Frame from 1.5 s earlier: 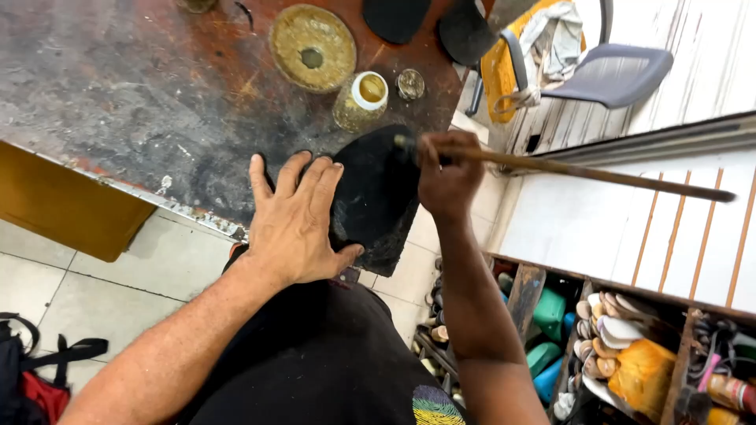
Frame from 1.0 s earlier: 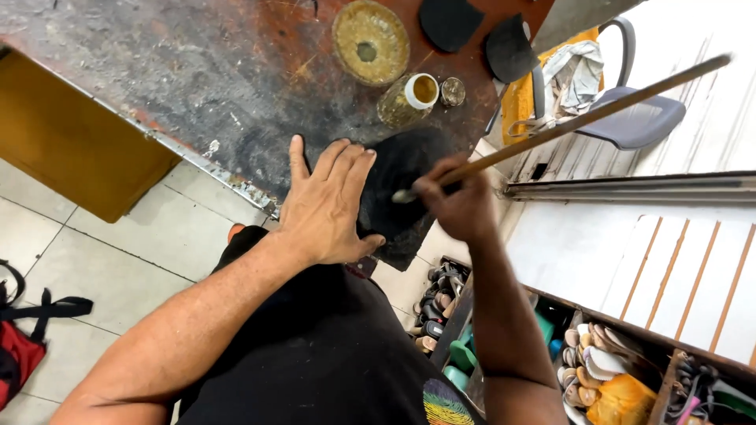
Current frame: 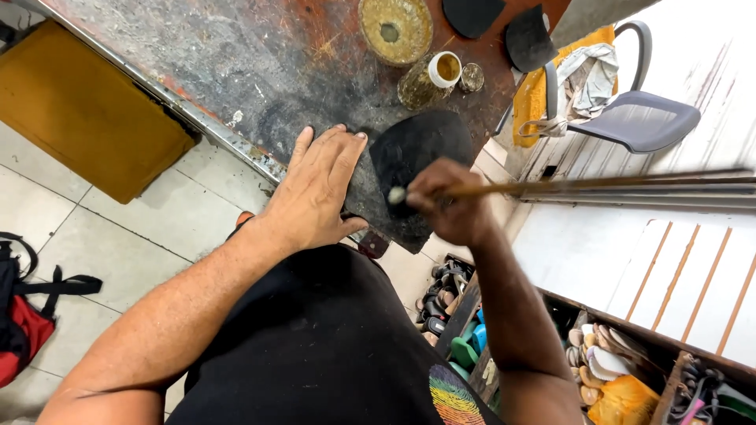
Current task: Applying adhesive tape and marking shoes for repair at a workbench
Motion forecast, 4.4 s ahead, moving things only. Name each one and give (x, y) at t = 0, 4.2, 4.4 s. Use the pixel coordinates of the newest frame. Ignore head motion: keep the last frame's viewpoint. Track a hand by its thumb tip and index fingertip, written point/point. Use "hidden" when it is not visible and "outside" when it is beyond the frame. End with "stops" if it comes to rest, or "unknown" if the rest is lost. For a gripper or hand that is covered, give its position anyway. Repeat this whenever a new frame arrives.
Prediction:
left hand: (360, 228)/(364, 134) outside outside
right hand: (403, 195)/(418, 199) outside outside

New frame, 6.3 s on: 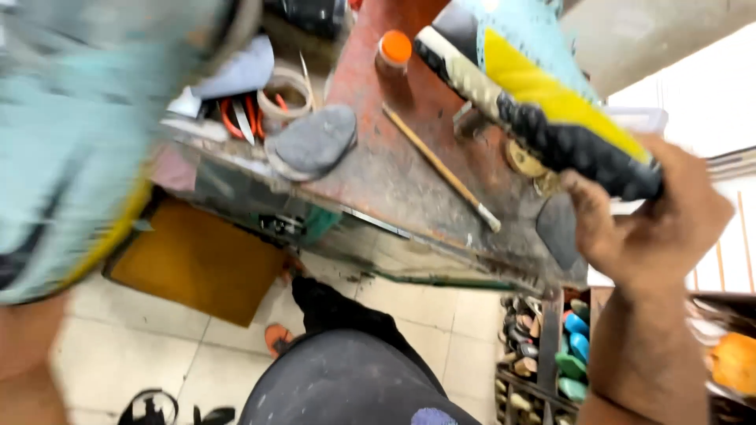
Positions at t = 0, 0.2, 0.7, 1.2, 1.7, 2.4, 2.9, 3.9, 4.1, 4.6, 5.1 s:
light blue soccer shoe: (94, 142) (305, 204) (419, 187) (416, 197) stops
light blue soccer shoe: (537, 100) (471, 181) (464, 195) (471, 222) (475, 210) stops
roll of masking tape: (285, 94) (285, 94) (285, 94) (285, 94) hidden hidden hidden hidden hidden hidden (467, 278)
pen with red cap: hidden hidden hidden hidden hidden (200, 42) (200, 42) (378, 12) (519, 91) (643, 354) (578, 324)
dark flat rubber piece: (236, 68) (236, 68) (236, 68) (236, 68) (236, 57) (237, 9) (263, 54) (263, 54) (263, 54) (263, 54) hidden
left hand: (25, 233)/(59, 173) (239, 271)/(218, 234) (390, 229)/(372, 216) (349, 283)/(325, 265) (213, 350)/(202, 343) (203, 286)/(192, 273) (180, 91)/(178, 79) outside (349, 55)/(344, 43) (325, 67)/(323, 52) (478, 303)/(476, 288)
right hand: (573, 180)/(608, 144) (508, 283)/(519, 257) (467, 279)/(468, 265) (428, 208)/(420, 192) (314, 97)/(296, 93) (255, 26)/(261, 17) (318, 70)/(318, 58) (354, 31)/(361, 47) (500, 104)/(500, 149) (603, 340)/(597, 321) (526, 326)/(549, 289)

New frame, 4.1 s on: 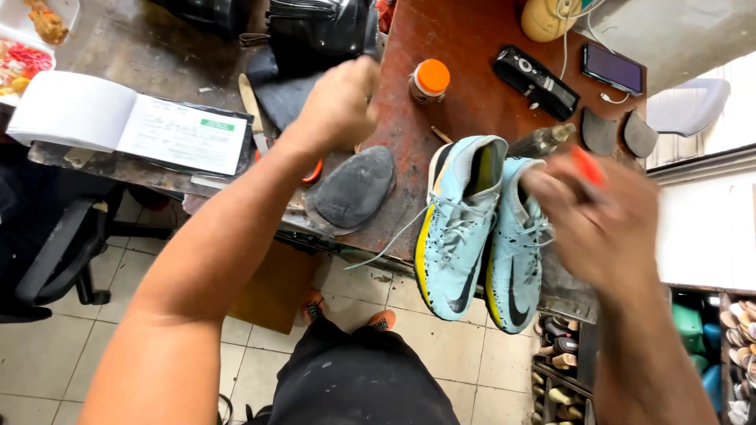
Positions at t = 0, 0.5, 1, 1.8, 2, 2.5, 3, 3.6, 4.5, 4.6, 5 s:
roll of masking tape: hidden hidden (518, 327) (397, 395) outside (407, 419) (582, 344) (573, 290) stops
pen with red cap: (588, 175) outside (646, 391) outside outside outside outside (700, 321) (694, 322) stops
left hand: (381, 100)/(375, 87) (356, 118)/(355, 105) (530, 359)/(527, 343) outside outside outside (617, 398)/(598, 384) (596, 322)/(587, 310) (591, 321)/(580, 312) stops
right hand: (560, 173)/(560, 221) (675, 411)/(668, 390) (585, 390)/(611, 350) outside outside outside (741, 397)/(715, 379) (622, 314)/(633, 315) (616, 313)/(629, 320) (617, 313)/(628, 319) (615, 309)/(627, 314)

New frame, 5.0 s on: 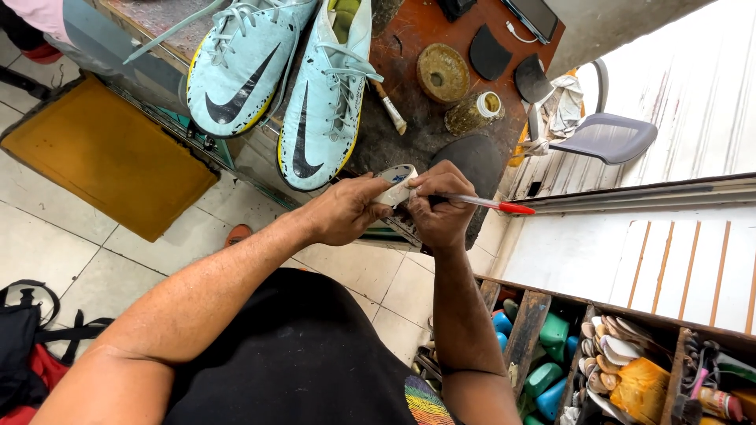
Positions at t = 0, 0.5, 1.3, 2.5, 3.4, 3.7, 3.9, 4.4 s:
light blue soccer shoe: (244, 65) (244, 65) (244, 65) (251, 44) (255, 31) (263, 45) (265, 54) (221, 100)
roll of masking tape: (396, 185) (396, 187) (402, 186) (187, 124) (201, 117) (216, 124) (228, 131) hidden
pen with red cap: (477, 201) (479, 202) (497, 197) outside outside outside (429, 16) (437, 42)
left hand: (393, 204)/(388, 202) (392, 208)/(384, 206) (396, 212)/(399, 192) (224, 136)/(206, 123) (237, 163)/(228, 125) (256, 171)/(240, 134) (267, 186)/(239, 142) (186, 207)/(208, 162)
right hand: (411, 186)/(421, 194) (413, 188)/(424, 196) (424, 180)/(434, 189) outside (338, 1)/(360, 11) (344, 26)/(367, 35) (361, 58)/(385, 65) (363, 67)/(380, 83)

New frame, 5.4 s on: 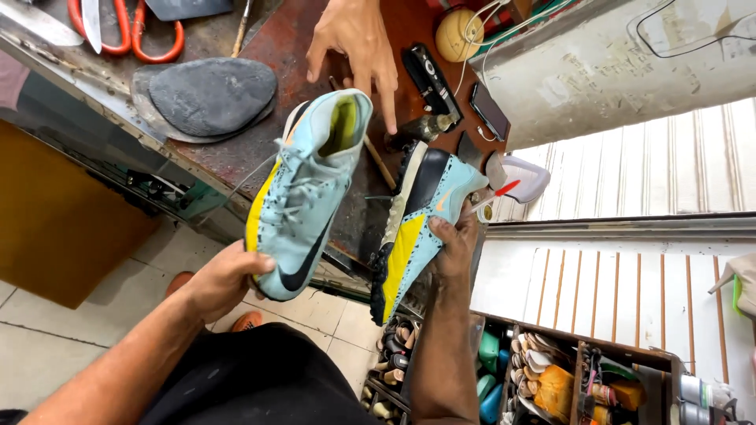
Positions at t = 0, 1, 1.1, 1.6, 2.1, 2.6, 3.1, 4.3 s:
light blue soccer shoe: (307, 195) (353, 232) stops
light blue soccer shoe: (423, 230) (449, 250) (452, 252) (452, 261) (417, 283) (410, 276) (393, 214) (346, 217)
roll of masking tape: hidden (405, 192) (404, 189) (425, 197) (396, 230) (375, 229) (322, 246) (432, 289)
pen with red cap: (494, 196) (558, 276) (560, 271) (470, 374) (407, 407) (384, 396) (437, 164) (515, 307)
left hand: (279, 270)/(284, 262) (430, 223)/(409, 187) (426, 220)/(409, 186) (458, 223)/(428, 185) (415, 254)/(404, 202) (383, 252)/(381, 192) (313, 277)/(325, 220) (418, 305)/(429, 291)
right hand: (421, 214)/(440, 190) (460, 252)/(476, 264) (464, 250)/(480, 261) (437, 298)/(465, 273) (431, 308)/(466, 289) (414, 325)/(430, 339) (401, 195)/(411, 208) (474, 308)/(477, 307)

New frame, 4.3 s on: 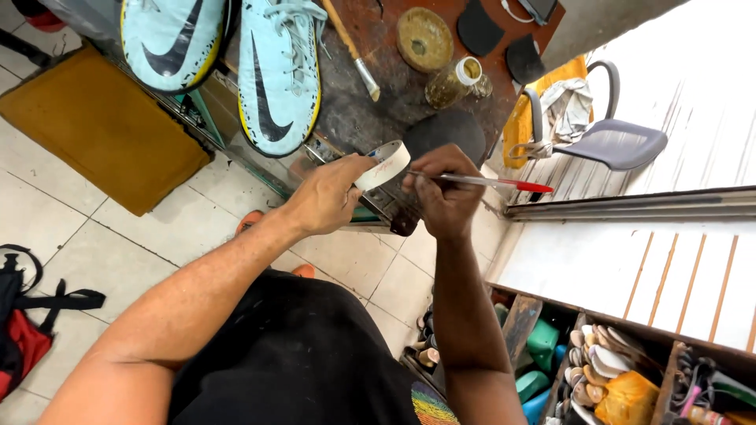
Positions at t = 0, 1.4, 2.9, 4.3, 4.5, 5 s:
pen with red cap: (482, 181) (469, 162) (462, 172) (475, 158) (473, 156) (484, 162)
left hand: (364, 186)/(375, 165) (361, 186)/(374, 171) (370, 181)/(388, 149) stops
right hand: (418, 175)/(426, 179) (403, 153)/(410, 161) (395, 160)/(403, 168) (408, 146)/(419, 159) (413, 144)/(423, 157) (410, 160)/(424, 162)

